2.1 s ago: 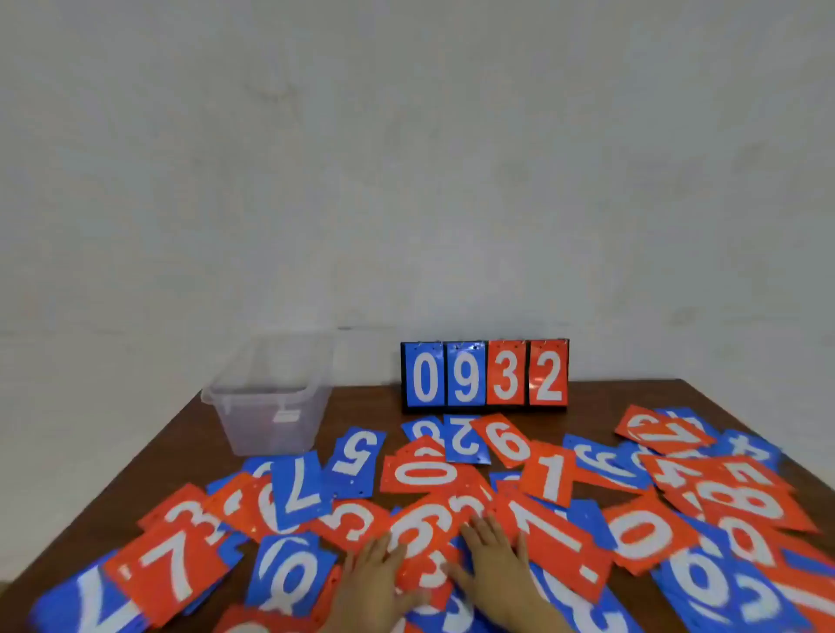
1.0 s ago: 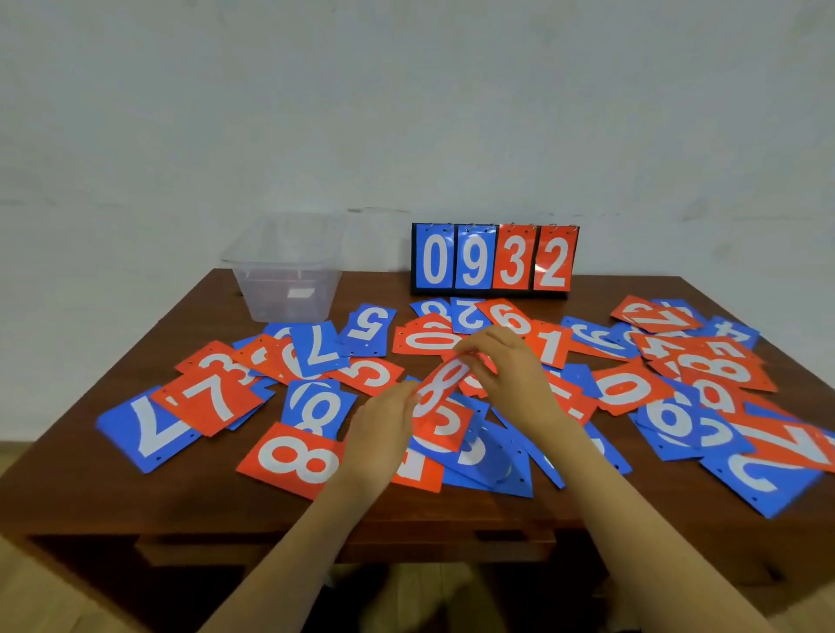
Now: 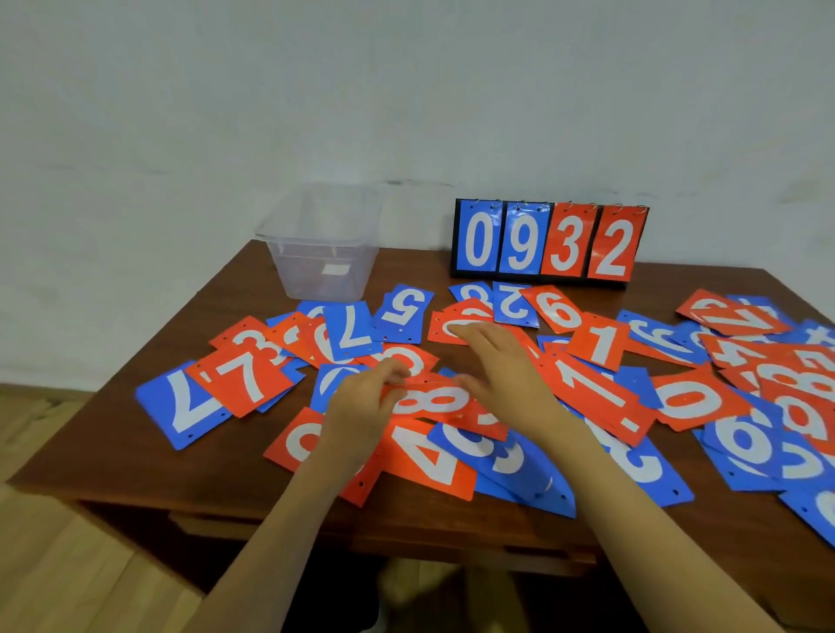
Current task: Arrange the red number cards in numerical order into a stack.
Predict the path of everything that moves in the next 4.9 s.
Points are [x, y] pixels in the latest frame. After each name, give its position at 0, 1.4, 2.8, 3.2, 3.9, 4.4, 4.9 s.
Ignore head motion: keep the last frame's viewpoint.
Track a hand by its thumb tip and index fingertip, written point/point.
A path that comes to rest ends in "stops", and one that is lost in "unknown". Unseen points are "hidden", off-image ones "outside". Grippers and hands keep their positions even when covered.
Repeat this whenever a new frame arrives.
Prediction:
red number 8 card: [429, 397] [386, 393] [488, 368] hidden hidden hidden hidden
red number 5 card: [480, 418] [456, 404] [542, 361] [538, 384] [495, 380] [499, 379] hidden
red card numbered 1 and 2: [594, 393] [594, 393] hidden hidden [580, 383] [578, 369] [517, 398]
left hand: [404, 380]/[410, 370] [371, 394]/[346, 372] [480, 378]/[478, 343] [525, 387]/[522, 355] [480, 380]/[482, 361] [484, 379]/[480, 353] [495, 398]/[492, 371]
right hand: [454, 369]/[450, 322] [446, 412]/[451, 365] [574, 366]/[581, 368] [572, 383]/[579, 383] [566, 388]/[565, 400] [603, 353]/[603, 349] [569, 380]/[588, 357]

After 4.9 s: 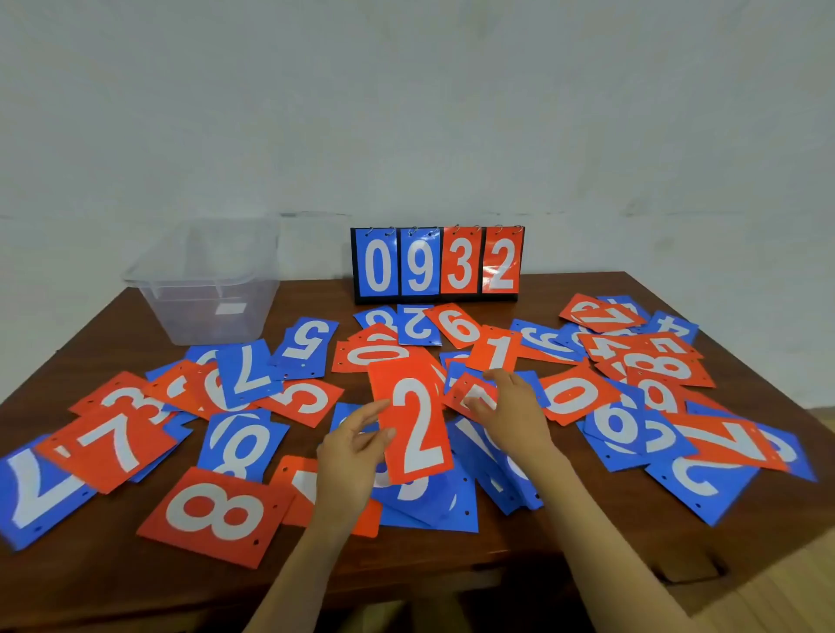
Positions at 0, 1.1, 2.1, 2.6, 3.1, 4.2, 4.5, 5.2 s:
red number 6 card: [475, 397] [446, 404] [324, 398] [304, 404] [353, 397] hidden hidden hidden
red card numbered 0 and 9: [372, 355] [372, 355] [372, 355] [342, 349] [431, 369] [278, 439] [248, 465] [268, 476]
red card numbered 4 and 3: [320, 496] [320, 496] [320, 496] [320, 496] [320, 496] [320, 496] [315, 507] [331, 533]
left hand: [391, 424]/[387, 397] [388, 418]/[380, 396] [299, 405]/[297, 384] [279, 416]/[278, 393] [327, 405]/[335, 392] [258, 450]/[246, 419] [226, 474]/[215, 441] [246, 479]/[228, 449]
right hand: [464, 394]/[481, 369] [465, 377]/[464, 378] [371, 377]/[376, 342] [363, 351]/[361, 352] [467, 357]/[469, 328] [328, 453]/[335, 419] [306, 560]/[317, 490] [353, 557]/[350, 547]

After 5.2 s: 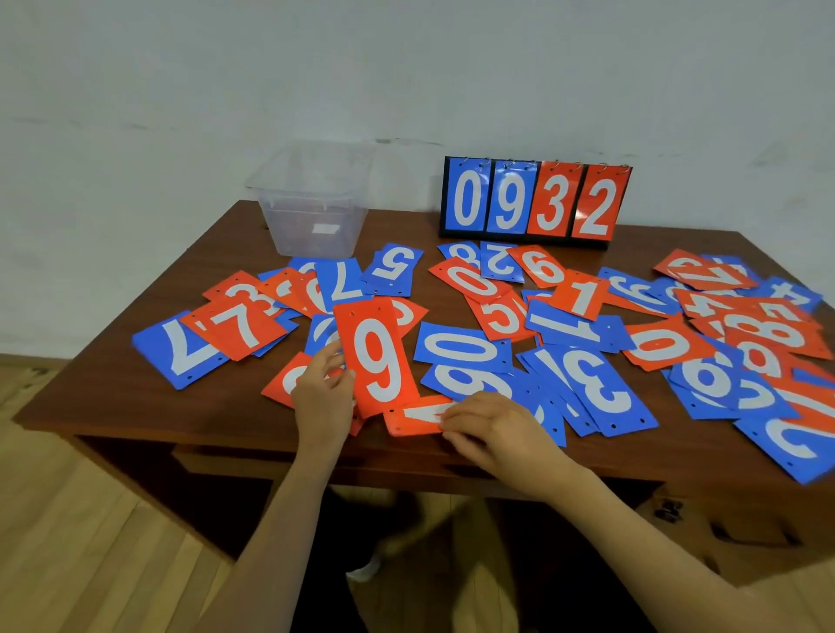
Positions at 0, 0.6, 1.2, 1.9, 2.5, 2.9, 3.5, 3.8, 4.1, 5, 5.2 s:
red card numbered 4 and 3: [423, 416] [492, 355] [435, 315] [420, 320] hidden hidden hidden hidden hidden hidden hidden
red number 0 card: [467, 281] [467, 281] [469, 270] [468, 260] [483, 346] [466, 335] [434, 286] [426, 287] [422, 290] hidden hidden
red card numbered 5 and 4: [501, 317] [501, 317] [501, 317] [501, 317] [501, 317] [501, 317] [484, 293] [478, 292] [478, 288] [506, 285] [483, 283]
left hand: [349, 365]/[335, 339] [461, 352]/[453, 325] [419, 313]/[404, 293] [399, 319]/[386, 295] [457, 354]/[447, 324] [443, 342]/[428, 310] [422, 289]/[404, 270] [414, 288]/[395, 270] [408, 291]/[389, 272] [495, 288]/[480, 254] [472, 286]/[454, 258]
right hand: [442, 437]/[435, 433] [522, 336]/[518, 342] [475, 287]/[482, 283] [497, 271]/[496, 257] [509, 358]/[513, 351] [488, 349]/[500, 317] [479, 305]/[487, 307] [461, 308]/[488, 280] [471, 305]/[465, 292] [528, 266]/[535, 267] [511, 274]/[518, 273]

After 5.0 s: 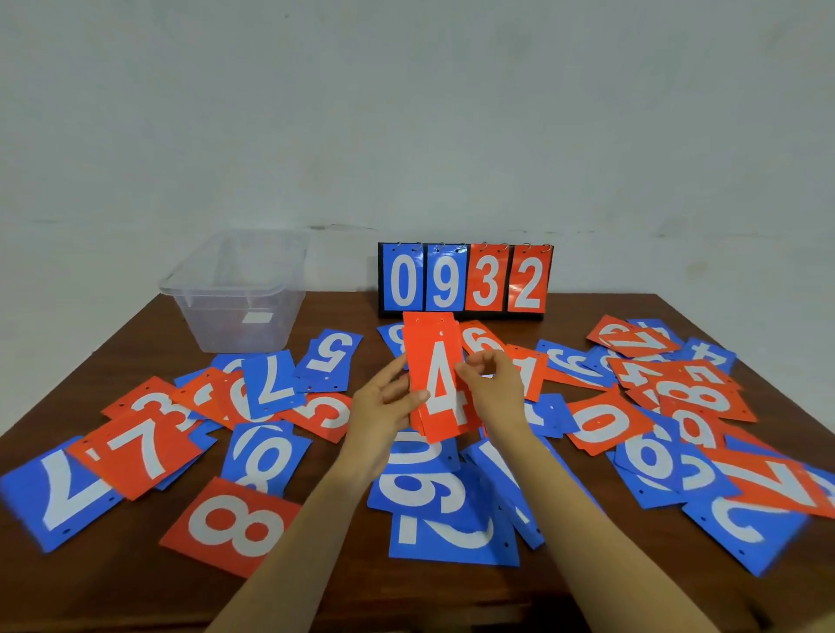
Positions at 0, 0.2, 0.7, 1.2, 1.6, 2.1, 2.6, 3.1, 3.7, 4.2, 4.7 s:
red card numbered 5 and 4: [440, 382] [417, 379] [361, 384] [347, 384] [405, 375] hidden hidden hidden hidden hidden hidden
red number 9 card: hidden hidden [418, 379] [415, 377] [450, 370] [393, 397] [342, 396] [366, 391] hidden hidden hidden
red number 0 card: hidden hidden hidden [419, 408] [414, 404] [409, 399] [403, 395] [432, 356] [488, 406] [443, 378] [426, 364]
left hand: [428, 390]/[411, 352] [405, 386]/[386, 355] [347, 388]/[322, 367] [334, 388]/[310, 366] [404, 384]/[382, 356] [371, 387]/[351, 361] [323, 390]/[301, 369] [349, 383]/[324, 358] [468, 397]/[457, 367] [426, 381]/[411, 355] [409, 368]/[391, 350]
right hand: [461, 359]/[468, 360] [446, 367]/[454, 364] [419, 398]/[426, 374] [419, 376]/[415, 348] [464, 343]/[474, 325] [396, 361]/[415, 348] [398, 399]/[414, 398] [465, 333]/[461, 328] [497, 369]/[522, 328] [493, 374]/[507, 356] [466, 351]/[479, 345]

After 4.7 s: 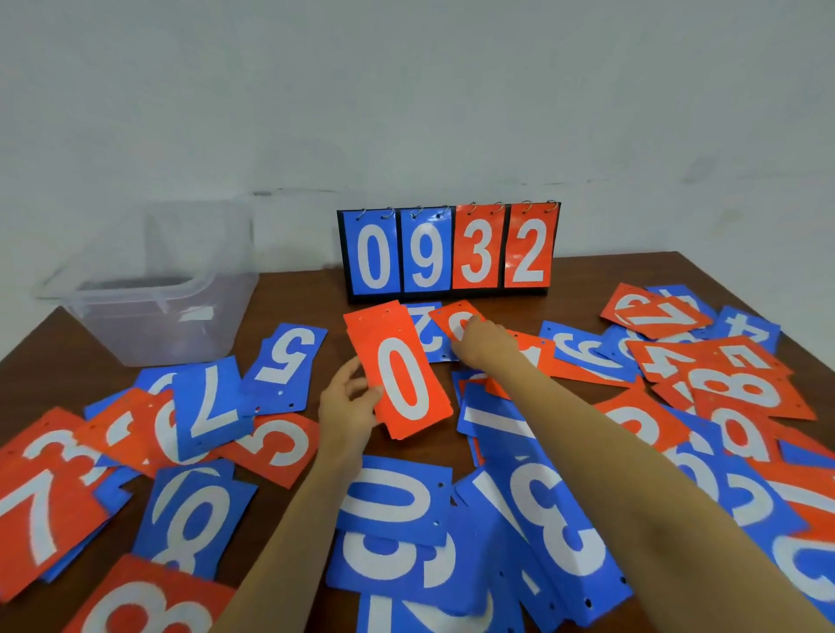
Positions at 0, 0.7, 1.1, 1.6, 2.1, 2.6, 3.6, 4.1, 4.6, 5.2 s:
red number 0 card: [402, 376] [411, 392] hidden hidden hidden hidden hidden hidden hidden hidden
red card numbered 6 and 5: [459, 322] [475, 310] [502, 422] [457, 422] [426, 405] [419, 409] [405, 409] [436, 412] hidden hidden
red number 1 card: [524, 359] [524, 359] [524, 359] [523, 373] [506, 362] [500, 374] [481, 383] [535, 340] [580, 467] [520, 453]
left hand: [381, 380]/[358, 354] [394, 393]/[371, 358] [461, 432]/[439, 384] [438, 424]/[413, 382] [409, 407]/[386, 373] [403, 414]/[380, 380] [388, 413]/[363, 382] [418, 417]/[396, 378] [552, 476]/[526, 417] [495, 456]/[471, 410]
right hand: [455, 344]/[472, 334] [507, 308]/[500, 286] [518, 410]/[531, 390] [514, 382]/[534, 361] [489, 370]/[499, 378] [475, 367]/[507, 328] [461, 391]/[489, 353] [555, 312]/[553, 322] [606, 434]/[618, 437] [579, 465]/[601, 427]

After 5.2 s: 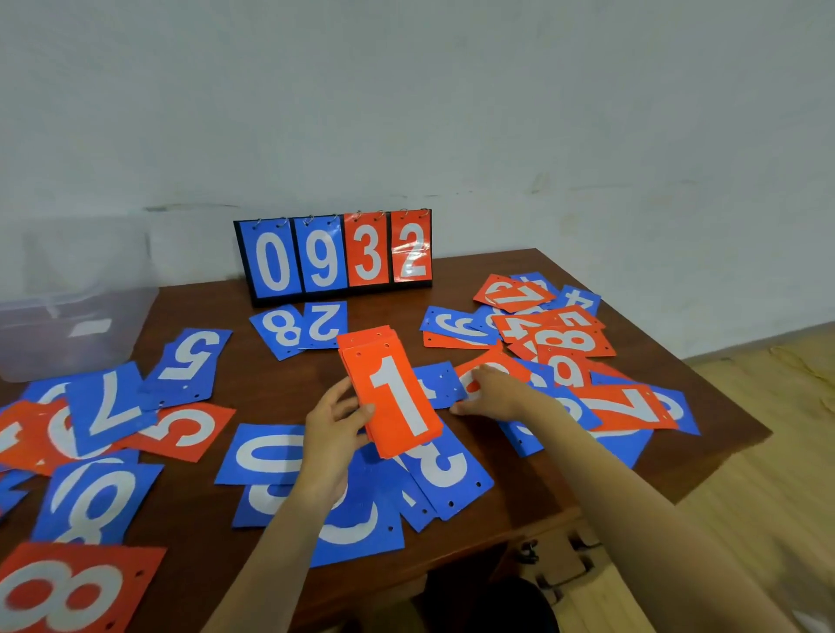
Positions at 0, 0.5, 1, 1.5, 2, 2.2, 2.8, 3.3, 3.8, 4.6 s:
red number 1 card: [394, 395] [399, 398] [432, 418] hidden hidden hidden hidden hidden hidden hidden
red number 0 card: [492, 372] [483, 368] [436, 370] [411, 383] [399, 399] [395, 395] hidden hidden hidden hidden
red number 2 card: hidden hidden hidden [503, 388] [489, 388] [487, 388] [427, 381] [475, 394] [524, 408] [467, 390]
red number 7 card: [625, 406] [625, 406] [625, 406] [625, 406] [625, 406] [625, 406] [625, 406] [625, 406] [619, 405] [521, 375]
left hand: [374, 400]/[356, 371] [379, 403]/[361, 373] [406, 407]/[388, 376] [392, 393]/[377, 368] [379, 402]/[363, 378] [376, 400]/[360, 377] [402, 397]/[388, 371] [453, 397]/[436, 372] [500, 408]/[479, 383] [462, 397]/[449, 370]
right hand: [450, 407]/[469, 379] [480, 367]/[481, 368] [463, 390]/[449, 383] [439, 419]/[428, 412] [463, 416]/[479, 380] [465, 414]/[474, 399] [453, 416]/[428, 392] [528, 400]/[526, 373] [616, 413]/[679, 401] [549, 333]/[544, 307]

